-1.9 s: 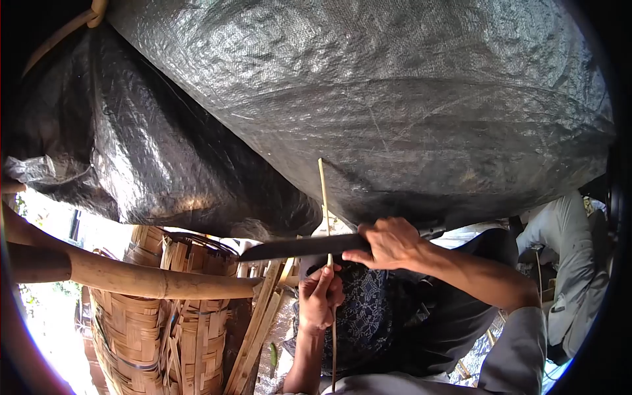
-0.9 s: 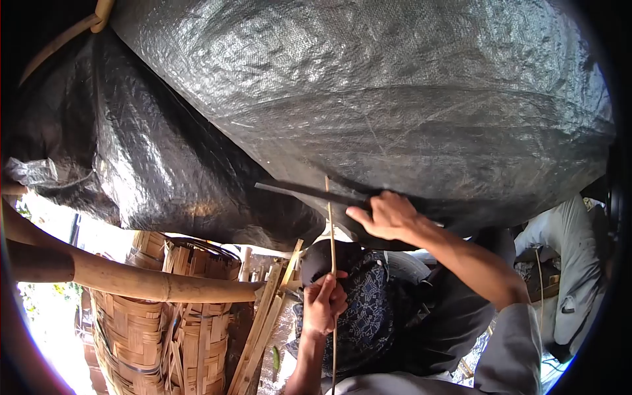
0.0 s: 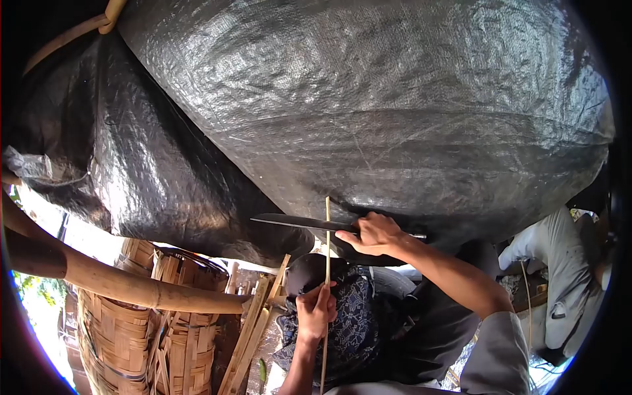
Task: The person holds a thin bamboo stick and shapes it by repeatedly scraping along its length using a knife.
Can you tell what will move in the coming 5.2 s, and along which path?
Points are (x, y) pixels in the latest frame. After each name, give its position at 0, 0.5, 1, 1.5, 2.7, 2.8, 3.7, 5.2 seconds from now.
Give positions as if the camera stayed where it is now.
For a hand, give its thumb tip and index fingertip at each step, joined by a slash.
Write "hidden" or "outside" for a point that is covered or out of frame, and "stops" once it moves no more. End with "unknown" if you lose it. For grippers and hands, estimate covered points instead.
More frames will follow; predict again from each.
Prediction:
thin bamboo stick: (328, 278) (322, 280) (310, 289) (297, 310) (304, 279) (304, 281) (303, 270) (313, 283)
large dark-bladed knife: (338, 227) (344, 202) (371, 208) (310, 295) (312, 250) (312, 269) (316, 235) (325, 183)
left hand: (326, 284)/(336, 283) (322, 294)/(331, 289) (306, 300)/(316, 297) (295, 304)/(301, 301) (305, 297)/(308, 291) (304, 298)/(307, 292) (304, 278)/(307, 272) (315, 290)/(320, 284)
right hand: (338, 233)/(366, 236) (352, 210)/(371, 214) (377, 217)/(390, 244) (316, 311)/(343, 289) (318, 263)/(346, 252) (320, 280)/(343, 262) (317, 247)/(356, 235) (314, 193)/(347, 198)

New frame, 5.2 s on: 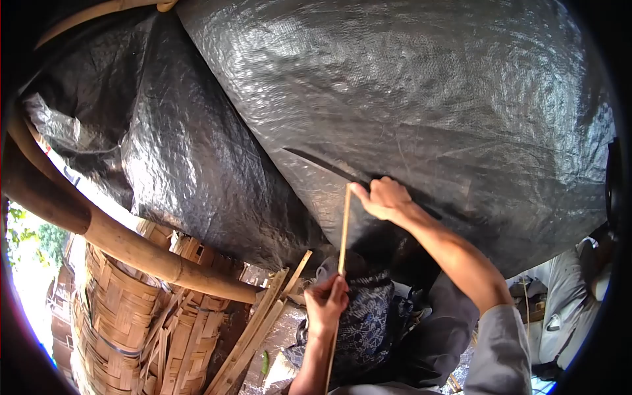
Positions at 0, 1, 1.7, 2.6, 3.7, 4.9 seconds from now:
thin bamboo stick: (341, 272) (342, 269) (325, 264) (335, 280) (337, 277) (307, 283)
large dark-bladed knife: (360, 184) (357, 197) (371, 208) (342, 267) (355, 238) (373, 216)
left hand: (342, 278)/(346, 273) (343, 270)/(348, 267) (323, 269)/(330, 267) (341, 272)/(340, 269) (340, 282)/(342, 279) (312, 285)/(316, 268)
right hand: (351, 191)/(377, 200) (368, 188)/(374, 232) (379, 205)/(393, 235) (352, 271)/(375, 256) (363, 242)/(382, 244) (375, 216)/(372, 247)

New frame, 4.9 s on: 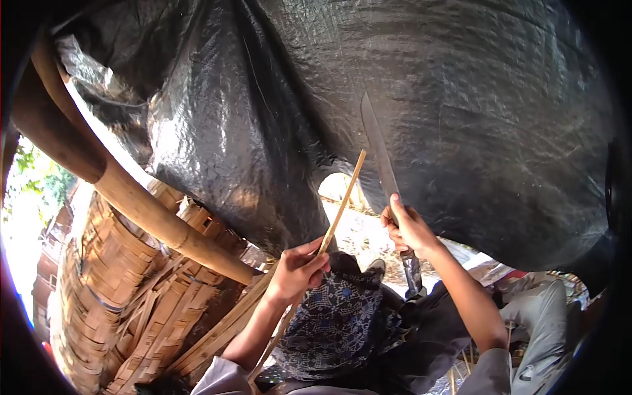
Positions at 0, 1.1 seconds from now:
thin bamboo stick: (320, 254) (359, 248)
large dark-bladed knife: (392, 196) (458, 195)
left hand: (325, 255)/(330, 240) (358, 257)/(365, 241)
right hand: (395, 195)/(388, 226) (480, 171)/(445, 173)

